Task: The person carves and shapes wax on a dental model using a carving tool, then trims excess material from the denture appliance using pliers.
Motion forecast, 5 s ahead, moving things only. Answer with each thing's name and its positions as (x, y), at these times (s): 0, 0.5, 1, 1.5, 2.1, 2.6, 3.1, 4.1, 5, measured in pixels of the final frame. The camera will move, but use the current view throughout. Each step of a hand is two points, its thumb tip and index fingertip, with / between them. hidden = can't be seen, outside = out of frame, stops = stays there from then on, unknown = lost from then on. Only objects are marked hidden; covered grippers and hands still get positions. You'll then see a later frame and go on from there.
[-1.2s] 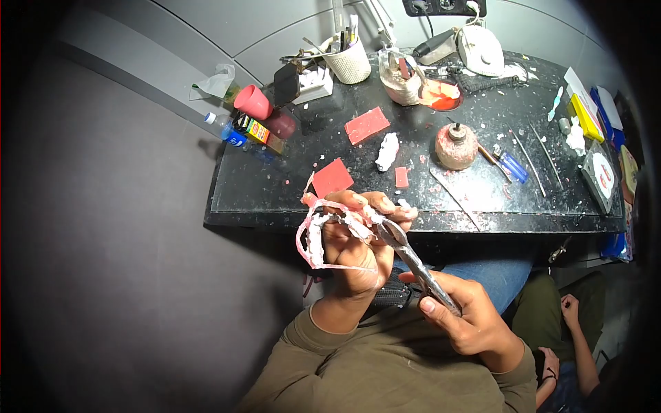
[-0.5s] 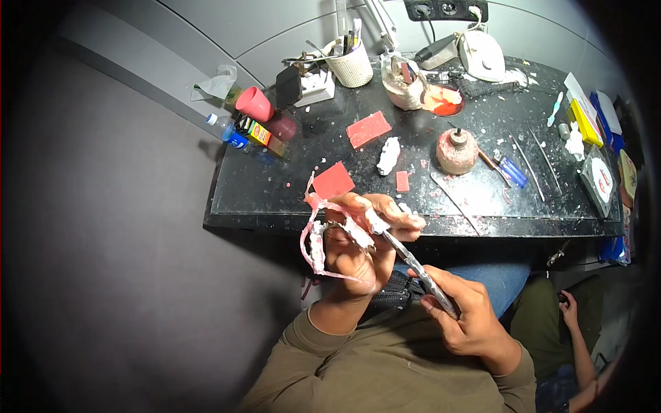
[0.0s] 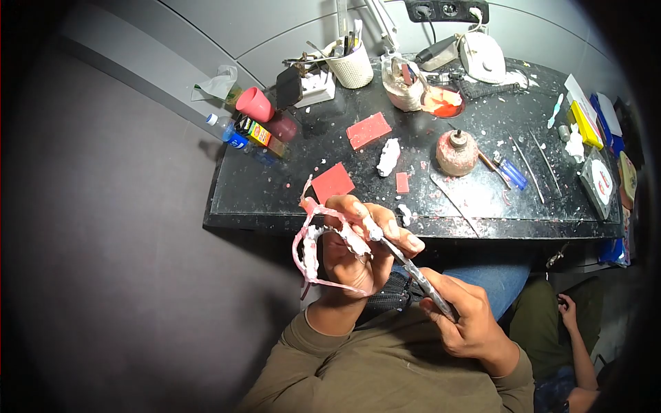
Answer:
pink and white denture appliance: (328, 242) (341, 235) (344, 241) (347, 227) (354, 245) (350, 220) (362, 225) (360, 237) (371, 257)
metal pliers: (415, 274) (424, 269) (424, 275) (425, 274) (431, 270) (432, 263) (439, 261) (451, 276) (439, 286)
left hand: (348, 236)/(359, 210) (383, 230)/(370, 206) (377, 243)/(368, 213) (381, 227)/(370, 203) (375, 240)/(373, 213) (370, 207)/(359, 186) (340, 209)/(373, 193) (377, 225)/(383, 211) (382, 252)/(380, 219)
right hand: (426, 309)/(420, 271) (428, 306)/(417, 269) (430, 315)/(416, 271) (428, 308)/(418, 265) (434, 306)/(424, 268) (436, 303)/(429, 257) (444, 295)/(439, 248) (456, 308)/(441, 274) (449, 321)/(420, 310)

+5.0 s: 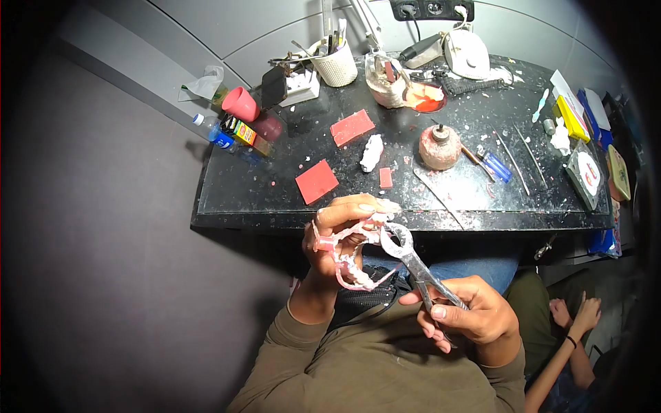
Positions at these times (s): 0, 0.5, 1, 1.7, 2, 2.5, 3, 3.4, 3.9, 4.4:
pink and white denture appliance: (353, 248) (349, 246) (341, 231) (343, 227) (366, 192) (370, 193) (311, 218) (315, 223) (314, 232) (314, 239)
metal pliers: (423, 277) (424, 277) (430, 278) (437, 274) (458, 260) (458, 268) (481, 247) (491, 238) stops
left hand: (364, 243)/(361, 210) (350, 247)/(368, 210) (324, 212)/(356, 198) (347, 222)/(370, 201) (348, 201)/(345, 189) (346, 209)/(347, 195) (317, 230)/(348, 210) (321, 244)/(355, 218) (324, 244)/(357, 231) (317, 265)/(362, 234)
right hand: (435, 312)/(406, 302) (438, 313)/(408, 301) (441, 312)/(414, 295) (445, 310)/(422, 284) (458, 292)/(438, 263) (459, 302)/(442, 265) (481, 281)/(465, 246) (492, 272)/(476, 240) stops

